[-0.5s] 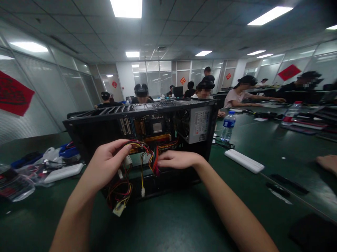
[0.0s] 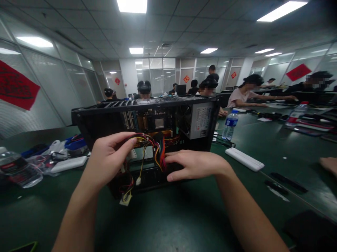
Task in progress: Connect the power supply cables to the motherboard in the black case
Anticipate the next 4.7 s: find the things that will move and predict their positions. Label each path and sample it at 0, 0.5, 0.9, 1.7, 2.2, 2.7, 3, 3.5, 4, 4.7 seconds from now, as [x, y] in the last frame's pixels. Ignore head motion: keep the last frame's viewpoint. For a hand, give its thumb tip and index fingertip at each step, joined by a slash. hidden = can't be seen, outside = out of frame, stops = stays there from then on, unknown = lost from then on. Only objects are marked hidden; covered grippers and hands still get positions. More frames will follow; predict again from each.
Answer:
multicolored power cable bundle with black motherboard connector: [158, 150] [159, 147] [165, 174] [169, 192] [173, 189] [174, 188] [172, 188] [173, 189] [174, 191] [165, 181]
red, yellow and black power cables with white plugs: [125, 181] [128, 190] [152, 218] [132, 206] [134, 208] [135, 204] [134, 204] [135, 207] stops
left hand: [137, 139]/[139, 135] [145, 155]/[149, 151] [153, 195]/[157, 197] [168, 193]/[173, 187] [167, 191]/[172, 187] [168, 194]/[171, 189] [164, 191]/[168, 188] [168, 193]/[170, 190] [166, 195]/[170, 189] [159, 184]/[158, 180]
right hand: [167, 181]/[162, 171] [162, 145]/[164, 156] [173, 149]/[177, 162] [173, 195]/[174, 194] [177, 192]/[174, 191] [177, 192]/[171, 188] [176, 192]/[172, 190] [176, 193]/[172, 192] [177, 194]/[172, 191] [172, 190]/[171, 183]

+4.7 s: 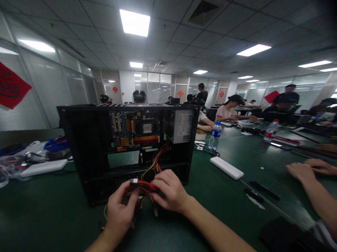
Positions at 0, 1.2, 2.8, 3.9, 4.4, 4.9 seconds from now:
multicolored power cable bundle with black motherboard connector: [145, 184] [181, 159] [157, 193] [160, 199] [159, 192] [163, 166]
red, yellow and black power cables with white plugs: [110, 212] [114, 202] [219, 187] stops
left hand: [138, 187]/[138, 182] [144, 187]/[145, 195] [199, 211]/[204, 206] [153, 212]/[158, 204] [150, 200]/[156, 186] [152, 171]/[153, 157]
right hand: [150, 193]/[150, 186] [181, 158]/[182, 170] [154, 196]/[155, 198] [157, 217]/[144, 210] [158, 205]/[147, 195] [163, 162]/[162, 158]

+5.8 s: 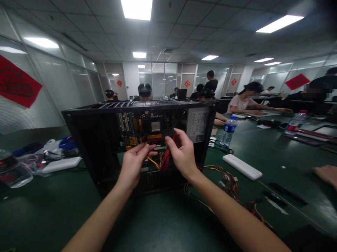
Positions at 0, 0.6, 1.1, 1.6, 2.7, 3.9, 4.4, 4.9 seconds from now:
multicolored power cable bundle with black motherboard connector: [165, 150] [159, 156] [159, 157] [159, 157] [159, 156] [156, 155] stops
left hand: [152, 144]/[152, 143] [152, 152]/[152, 157] [153, 150]/[151, 155] [153, 150]/[151, 155] [152, 151]/[152, 155] [152, 152]/[152, 154] [153, 150]/[152, 153] [150, 149]/[150, 151]
right hand: [167, 138]/[167, 132] [162, 150]/[166, 152] [162, 150]/[166, 152] [162, 150]/[165, 152] [162, 151]/[166, 153] [159, 149]/[162, 152] [159, 148]/[158, 151] unknown

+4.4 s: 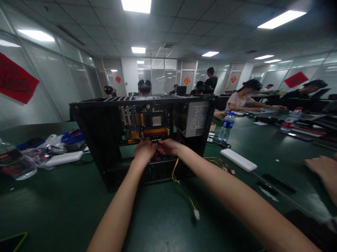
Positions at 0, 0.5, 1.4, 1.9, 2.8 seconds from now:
red, yellow and black power cables with white plugs: [225, 168] [225, 168] [220, 184] [187, 180] [167, 188]
left hand: [154, 144]/[153, 147] [152, 142]/[151, 145] [156, 143]/[152, 144] [156, 142]/[158, 142] [149, 177]/[148, 186]

